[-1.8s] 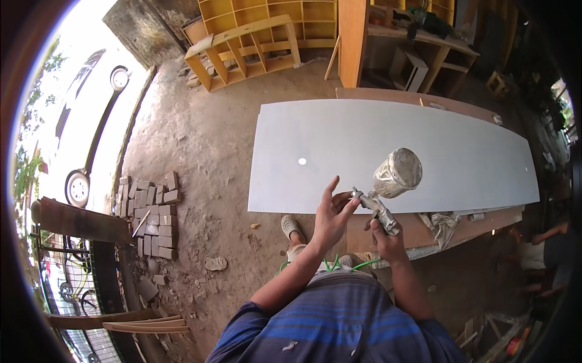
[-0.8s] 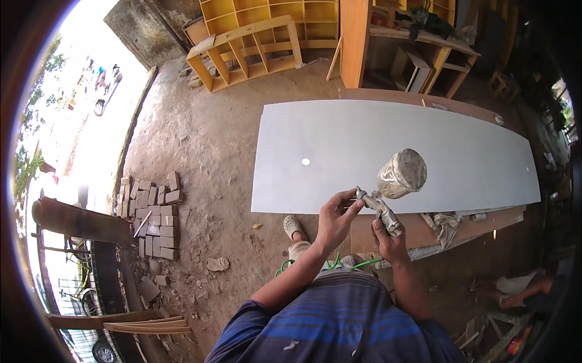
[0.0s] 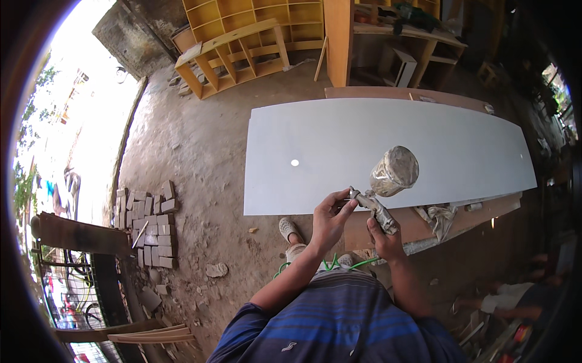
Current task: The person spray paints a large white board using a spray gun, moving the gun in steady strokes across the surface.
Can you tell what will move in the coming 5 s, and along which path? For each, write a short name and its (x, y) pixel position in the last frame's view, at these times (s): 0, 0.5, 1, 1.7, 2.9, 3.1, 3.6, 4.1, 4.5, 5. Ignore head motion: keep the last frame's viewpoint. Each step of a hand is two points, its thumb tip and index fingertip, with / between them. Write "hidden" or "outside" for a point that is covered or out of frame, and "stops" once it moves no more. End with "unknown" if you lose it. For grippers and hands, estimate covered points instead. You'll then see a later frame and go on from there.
left hand: (354, 202)/(350, 190) (356, 200)/(351, 189) (355, 192)/(353, 183) stops
right hand: (369, 220)/(367, 211) (372, 215)/(372, 220) (366, 210)/(368, 203) (361, 204)/(366, 190) unknown

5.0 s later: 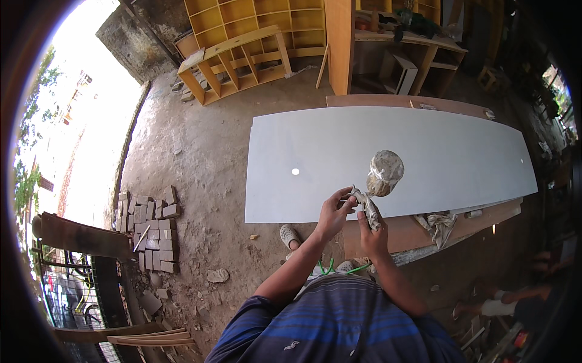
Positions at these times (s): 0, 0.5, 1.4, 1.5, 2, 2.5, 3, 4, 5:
metal spray gun with paint cup: (376, 189) (377, 190) (386, 189) (389, 189) (390, 190) (393, 192) (393, 188) (293, 119) (362, 120)
green coiled air hose: (330, 267) (330, 268) (329, 266) (328, 265) (330, 266) (334, 269) (331, 275) (278, 220) (303, 209)
left hand: (353, 197)/(352, 188) (354, 198)/(352, 189) (351, 195)/(345, 178) (344, 193)/(342, 179) (340, 203)/(342, 194) (352, 215)/(356, 211) (288, 266)/(284, 272) (257, 269)/(257, 269) (256, 249)/(260, 247)
right hand: (361, 213)/(365, 198) (361, 214)/(365, 199) (369, 217)/(364, 219) (373, 217)/(368, 221) (374, 218)/(371, 220) (377, 220)/(374, 220) (380, 214)/(378, 219) (284, 134)/(285, 140) (347, 131)/(351, 130)

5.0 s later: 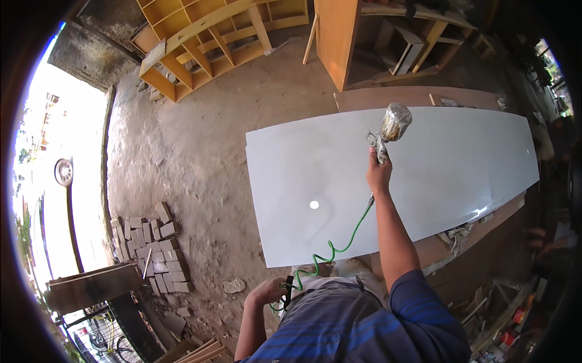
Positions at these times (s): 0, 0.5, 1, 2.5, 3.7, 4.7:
metal spray gun with paint cup: (388, 133) (440, 132) (443, 132) (318, 134) (456, 127) (396, 144)
green coiled air hose: (331, 250) (369, 235) (373, 233) (281, 254) (388, 216) (327, 250)
left hand: (286, 292)/(288, 284) (300, 286)/(301, 276) (303, 287)/(301, 279) unknown
right hand: (372, 148)/(374, 144) (424, 139)/(424, 139) (428, 138)/(430, 136) (302, 152)/(305, 148) (441, 130)/(443, 129) (377, 157)/(382, 151)

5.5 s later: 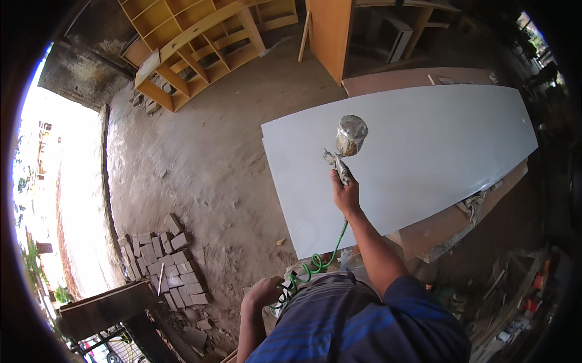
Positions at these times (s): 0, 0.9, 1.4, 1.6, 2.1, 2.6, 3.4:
metal spray gun with paint cup: (346, 149) (461, 124) (478, 125) (459, 127) (394, 133) (338, 144) (429, 118)
green coiled air hose: (317, 262) (411, 212) (422, 205) (408, 217) (354, 246) (321, 262) (376, 229)
left hand: (278, 290)/(283, 281) (348, 265)/(344, 265) (357, 263)/(351, 263) (348, 267)/(343, 266) (307, 286)/(307, 281) (288, 293)/(290, 288) (321, 282)/(320, 277)
right hand: (333, 171)/(336, 162) (448, 130)/(449, 127) (463, 127)/(463, 127) (444, 135)/(446, 132) (379, 151)/(381, 143) (327, 168)/(330, 158) (414, 128)/(415, 127)

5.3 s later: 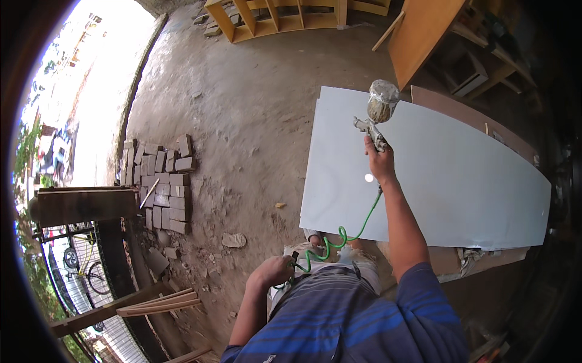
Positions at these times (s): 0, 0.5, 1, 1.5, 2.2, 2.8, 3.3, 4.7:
metal spray gun with paint cup: (377, 115) (371, 181) (373, 192) (379, 220) (401, 264) (449, 276) (473, 274) (511, 271)
green coiled air hose: (341, 237) (349, 272) (369, 283) (359, 296) (337, 320) (369, 323) (398, 321) (462, 301)
left hand: (291, 268)/(292, 264) (298, 276)/(299, 268) (324, 304)/(321, 293) (318, 314)/(315, 306) (302, 317)/(305, 311) (327, 318)/(329, 309) (354, 319)/(354, 312) (442, 292)/(441, 286)
right hand: (368, 137)/(366, 143) (370, 210)/(368, 200) (376, 222)/(372, 215) (375, 247)/(374, 233) (383, 282)/(387, 271) (431, 285)/(435, 277) (461, 281)/(461, 275) (502, 273)/(502, 270)

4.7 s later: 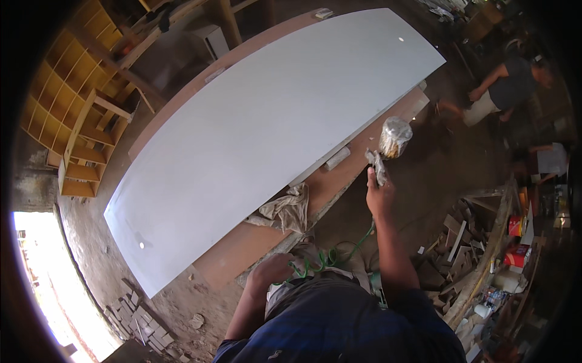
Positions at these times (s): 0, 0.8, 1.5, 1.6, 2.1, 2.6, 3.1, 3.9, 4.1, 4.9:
metal spray gun with paint cup: (389, 151) (401, 136) (421, 118) (415, 121) (420, 117) (439, 102) (448, 89) (459, 75) (462, 72) (468, 53)
green coiled air hose: (328, 260) (375, 238) (401, 214) (401, 215) (406, 198) (407, 179) (423, 156) (448, 127) (450, 118) (460, 98)
left hand: (290, 270)/(293, 261) (334, 255)/(334, 246) (362, 238)/(359, 230) (361, 235)/(359, 227) (367, 211)/(368, 207) (367, 193)/(366, 189) (386, 175)/(381, 172) (429, 140)/(424, 141) (429, 130)/(425, 132) (434, 114)/(429, 120)
right hand: (371, 171)/(374, 165) (393, 156)/(392, 148) (415, 134)/(414, 128) (412, 138)/(409, 131) (417, 135)/(414, 129) (431, 112)/(430, 113) (442, 96)/(439, 100) (453, 81)/(452, 82) (456, 76)/(453, 80) (469, 64)/(467, 66)

